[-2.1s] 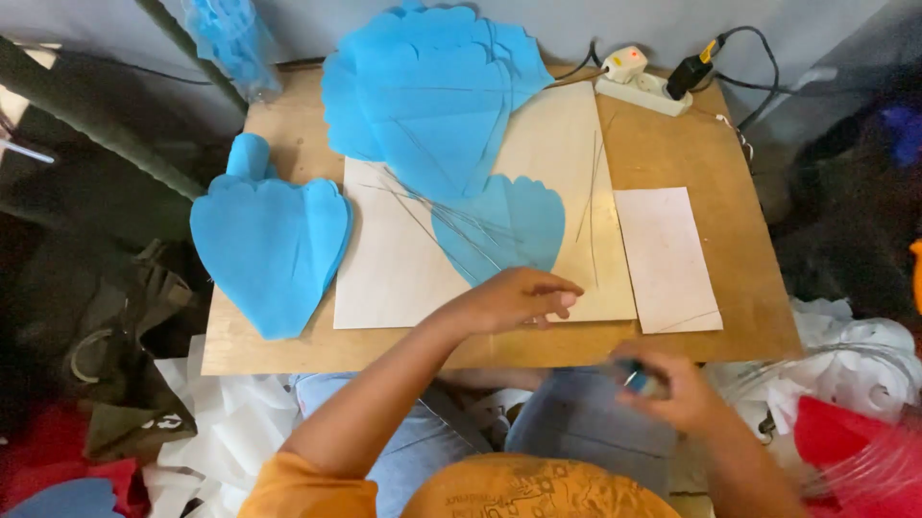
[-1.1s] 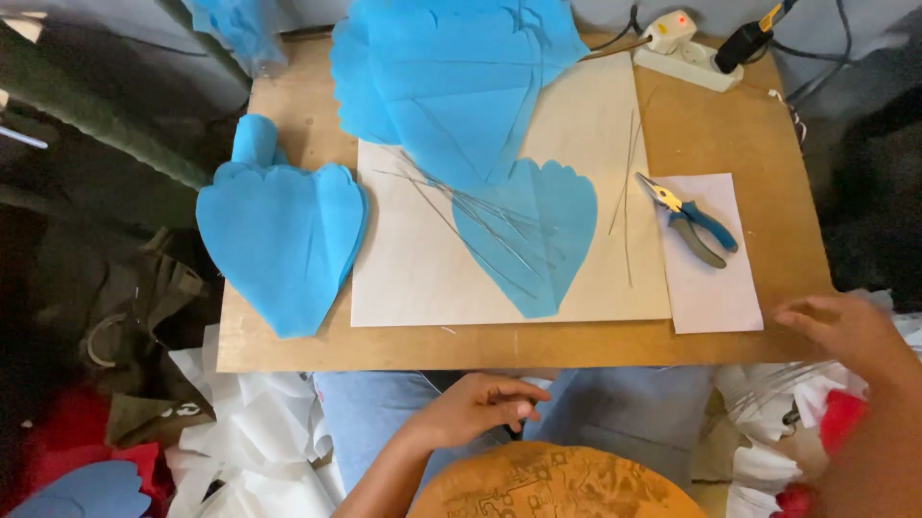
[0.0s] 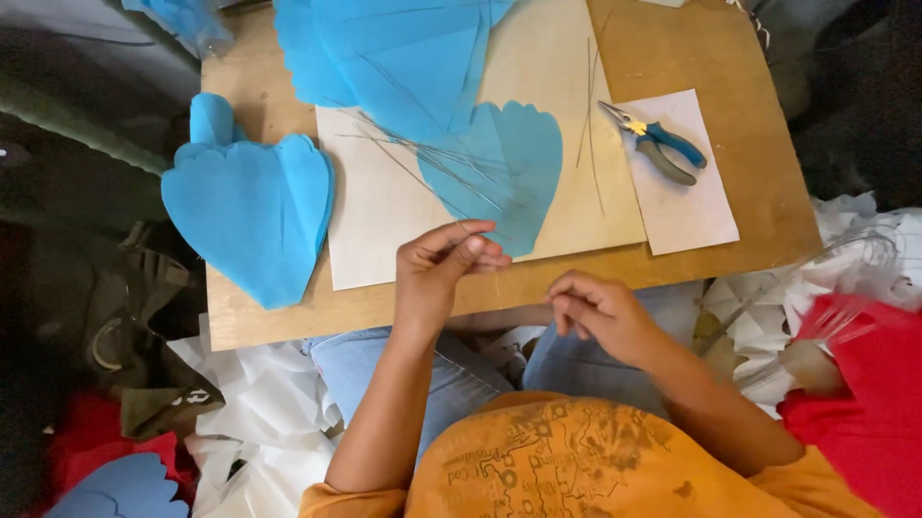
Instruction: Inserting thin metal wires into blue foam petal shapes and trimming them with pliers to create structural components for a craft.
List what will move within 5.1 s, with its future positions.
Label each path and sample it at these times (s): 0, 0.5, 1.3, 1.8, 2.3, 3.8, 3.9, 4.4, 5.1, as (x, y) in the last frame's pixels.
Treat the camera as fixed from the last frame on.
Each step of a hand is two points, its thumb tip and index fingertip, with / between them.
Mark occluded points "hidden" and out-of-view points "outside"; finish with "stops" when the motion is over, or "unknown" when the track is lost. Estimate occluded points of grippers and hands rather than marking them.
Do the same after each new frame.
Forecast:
coil of thin metal wire: (800, 309) (822, 291) (840, 304) (820, 299) (817, 296) (834, 277) (835, 272) (845, 279) (848, 265)
left hand: (482, 242)/(491, 226) (510, 241)/(507, 220) (507, 241)/(502, 221) (504, 247)/(504, 230) (477, 228)/(476, 211) (477, 217)/(474, 207) (474, 217)/(472, 206) (464, 214)/(463, 204) (474, 220)/(473, 210)
right hand: (559, 301)/(546, 304) (552, 279)/(541, 278) (538, 277)/(524, 277) (550, 290)/(534, 283) (551, 296)/(533, 294) (593, 275)/(577, 284) (596, 272)/(580, 279) (605, 271)/(590, 276) (546, 259)/(533, 240)

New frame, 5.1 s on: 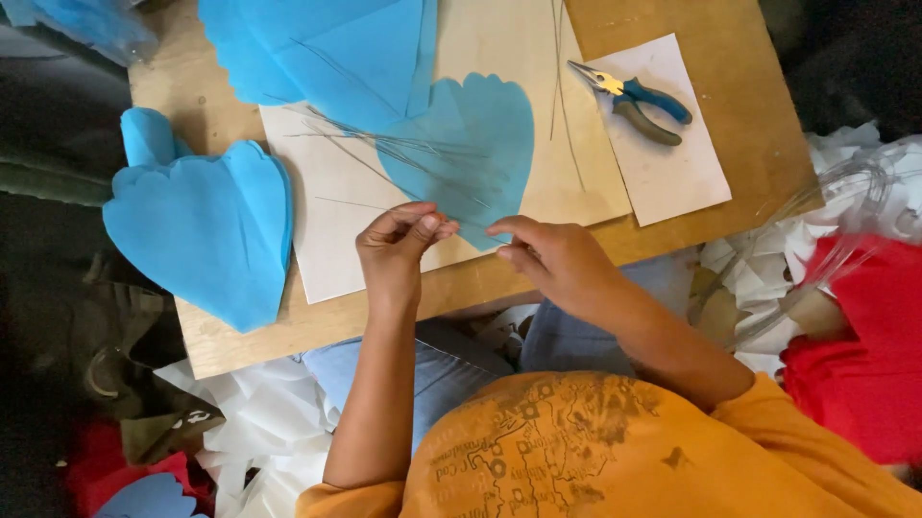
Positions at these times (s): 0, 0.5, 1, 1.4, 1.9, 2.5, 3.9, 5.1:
coil of thin metal wire: (810, 245) (789, 266) (804, 265) (810, 260) (814, 269) (794, 278) (773, 269) (779, 264)
thin cut wire length: (340, 72) (340, 72) (340, 72) (335, 74) (417, 156) (448, 214) (441, 223) (442, 223)
left hand: (432, 219)/(430, 208) (462, 232)/(457, 219) (376, 146)/(374, 138) (333, 65)/(324, 96) (423, 159)/(424, 157) (456, 217)/(438, 197) (494, 259)/(501, 248) (489, 249)/(500, 246)
right hand: (509, 254)/(493, 235) (515, 250)/(498, 249) (598, 225)/(578, 218) (588, 208)/(575, 201) (565, 213)/(558, 206) (541, 276)/(532, 262) (463, 238)/(456, 217) (462, 234)/(443, 220)

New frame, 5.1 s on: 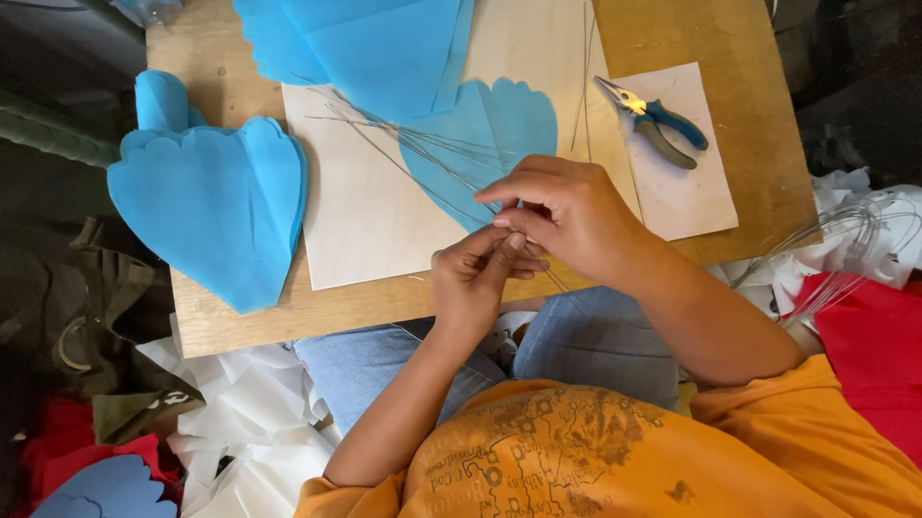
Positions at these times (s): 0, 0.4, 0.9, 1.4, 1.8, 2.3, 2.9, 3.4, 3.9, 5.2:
coil of thin metal wire: (821, 266) (820, 274) (827, 266) (848, 262) (864, 258) (876, 248) (862, 253) (860, 266) (853, 259) (869, 250)
thin cut wire length: (478, 204) (485, 210) (484, 202) (498, 208) (540, 192) (558, 158) (512, 161) (463, 131) (429, 143) (443, 167)
left hand: (518, 236)/(529, 234) (507, 228)/(517, 223) (496, 213)/(502, 216) (503, 211)/(508, 208) (532, 226)/(526, 207) (593, 211)/(593, 208) (542, 182)/(542, 175) (519, 177)/(516, 173) (480, 202)/(478, 190) (536, 236)/(530, 227)
right hand: (497, 218)/(481, 201) (523, 196)/(509, 172) (534, 231)/(529, 227) (530, 231)/(522, 238) (553, 208)/(543, 208) (572, 172)/(565, 168) (602, 199)/(602, 189) (557, 201)/(548, 205) (518, 233)/(509, 234) (515, 200)/(507, 190)

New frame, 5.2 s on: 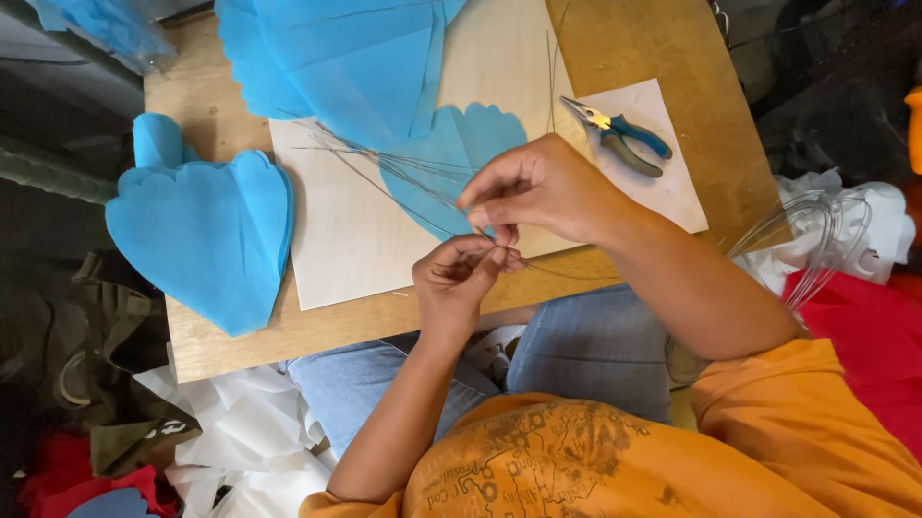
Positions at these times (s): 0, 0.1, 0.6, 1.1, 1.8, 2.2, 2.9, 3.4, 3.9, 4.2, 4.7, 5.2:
blue-handled needle-nose pliers: (617, 132) (617, 132) (617, 132) (617, 132) (617, 132) (617, 132) (587, 118) (630, 255) (576, 315) (571, 315) (562, 318) (555, 330)
coil of thin metal wire: (800, 252) (801, 250) (786, 268) (794, 252) (743, 254) (752, 238) (723, 237) (718, 239) (717, 254) (707, 258) (715, 263) (713, 268)
thin cut wire length: (411, 191) (404, 181) (407, 168) (494, 312) (451, 327) (456, 334) (457, 323) (452, 313) (449, 311) (448, 310) (450, 305) (452, 301)
left hand: (503, 253)/(497, 244) (502, 250)/(496, 243) (518, 237)/(511, 233) (547, 314)/(547, 323) (501, 295)/(508, 295) (502, 316)/(509, 312) (500, 310)/(508, 314) (498, 296)/(506, 299) (498, 290)/(504, 287) (497, 286)/(502, 284) (500, 285)/(503, 279) (499, 280)/(502, 275)
right hand: (477, 219)/(470, 210) (497, 216)/(490, 206) (544, 246)/(542, 243) (577, 266)/(574, 269) (534, 277)/(533, 282) (566, 226)/(549, 224) (601, 146)/(620, 143) (658, 281)/(669, 282) (581, 340)/(592, 346) (554, 341)/(573, 361) (556, 348)/(570, 372) (551, 347)/(556, 364)

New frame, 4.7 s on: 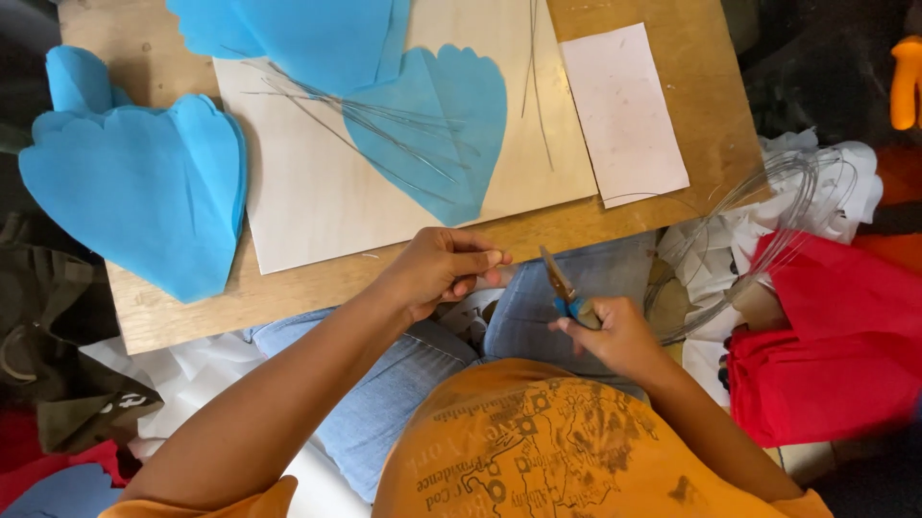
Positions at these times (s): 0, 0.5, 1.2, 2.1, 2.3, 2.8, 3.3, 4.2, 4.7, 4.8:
blue-handled needle-nose pliers: (568, 296) (561, 311) (560, 292) (560, 286) (564, 286) (559, 293) (565, 296) (565, 260) (609, 262) (579, 294)
coil of thin metal wire: (749, 237) (745, 242) (738, 245) (734, 241) (732, 242) (725, 248) (724, 248) (800, 261) stops
thin cut wire length: (439, 281) (441, 275) (446, 287) (461, 317) (461, 319) (457, 326) (460, 328) (466, 300) (435, 194) (374, 115)
left hand: (497, 258)/(499, 250) (495, 252)/(497, 245) (506, 266)/(510, 261) (535, 290)/(541, 284) (539, 293)/(546, 287) (540, 301)/(549, 294) (538, 303)/(552, 299) (542, 264)/(546, 250) (498, 192)/(499, 194) (478, 155)/(477, 160)
right hand: (556, 323)/(571, 349) (551, 324)/(556, 342) (553, 316)/(586, 343) (550, 315)/(567, 324) (553, 312)/(562, 312) (537, 314)/(554, 314) (541, 308)/(552, 308) (531, 280)/(550, 277) (566, 280)/(576, 283) (540, 304)/(552, 302)

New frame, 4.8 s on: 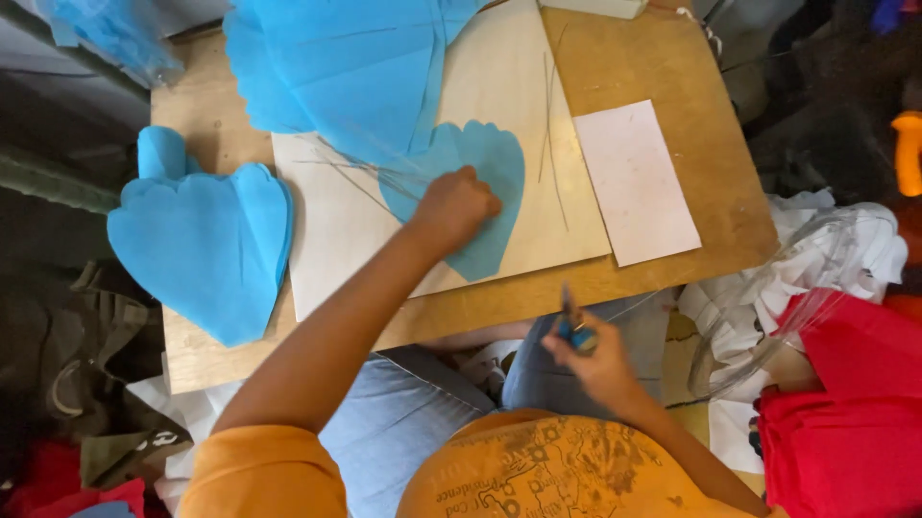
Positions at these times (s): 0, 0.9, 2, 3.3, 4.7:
blue-handled needle-nose pliers: (573, 327) (634, 187) (626, 200) stops
coil of thin metal wire: (771, 302) (785, 284) (725, 353) (586, 305) (572, 315)
thin cut wire length: (403, 180) (394, 137) stops
left hand: (489, 212)/(488, 216) (578, 178)/(584, 190) (518, 322)/(525, 323) (290, 354)/(361, 339) (440, 278)/(468, 296)
right hand: (543, 340)/(554, 340) (623, 216)/(652, 197) (727, 307)/(735, 322) (462, 286)/(479, 282) (503, 266)/(502, 264)

